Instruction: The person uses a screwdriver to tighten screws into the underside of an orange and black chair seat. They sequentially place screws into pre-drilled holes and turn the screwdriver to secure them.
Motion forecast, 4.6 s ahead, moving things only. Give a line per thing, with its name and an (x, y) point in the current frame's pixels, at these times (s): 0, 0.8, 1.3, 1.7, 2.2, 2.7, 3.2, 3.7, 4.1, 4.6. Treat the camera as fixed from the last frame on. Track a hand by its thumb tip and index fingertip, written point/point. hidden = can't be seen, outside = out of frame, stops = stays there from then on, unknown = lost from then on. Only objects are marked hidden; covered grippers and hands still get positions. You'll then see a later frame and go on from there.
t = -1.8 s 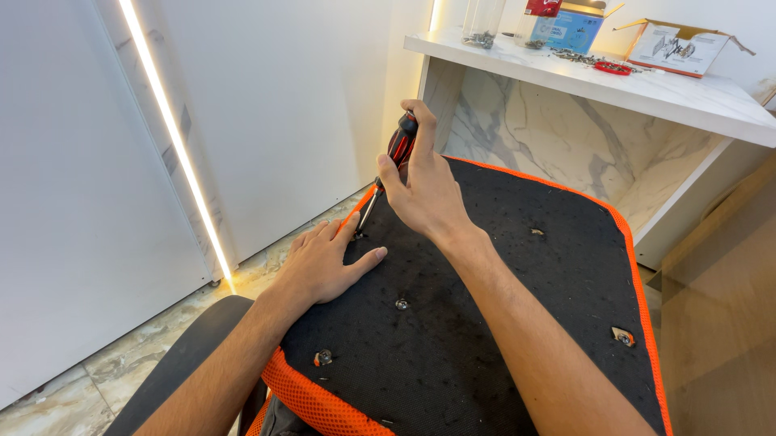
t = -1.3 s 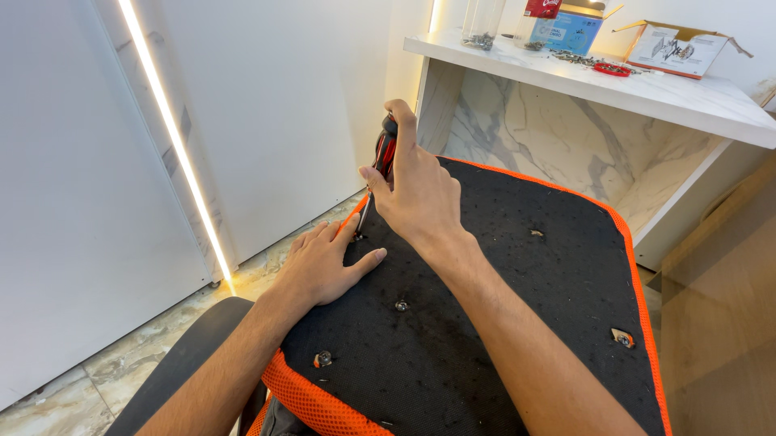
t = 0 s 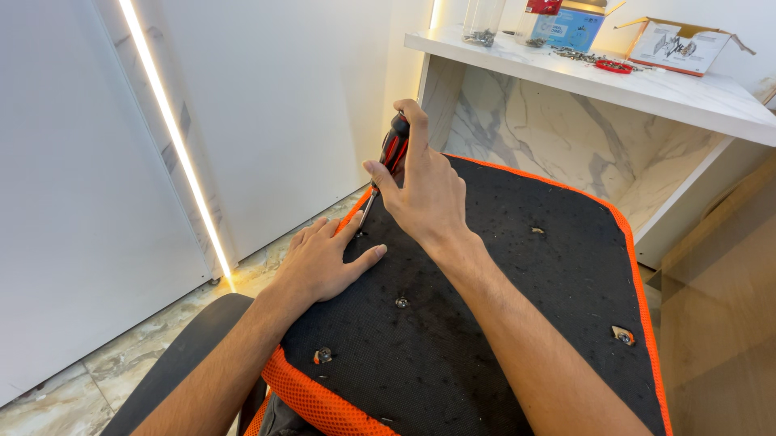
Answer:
right hand: (373, 163)/(404, 106) (374, 161)/(394, 99) (377, 164)/(405, 106) (375, 165)/(399, 104) (374, 167)/(398, 101) (376, 171)/(404, 113) (396, 165)/(422, 106) (389, 163)/(412, 112) (380, 167)/(404, 112) (389, 163)/(405, 103)

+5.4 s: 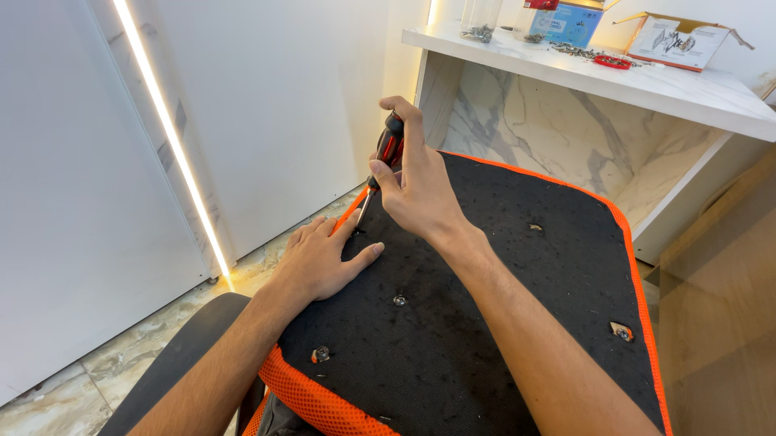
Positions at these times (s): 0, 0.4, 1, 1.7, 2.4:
right hand: (372, 162)/(388, 101) (378, 164)/(401, 108) (388, 160)/(412, 102) (384, 159)/(413, 107) (363, 163)/(386, 103)

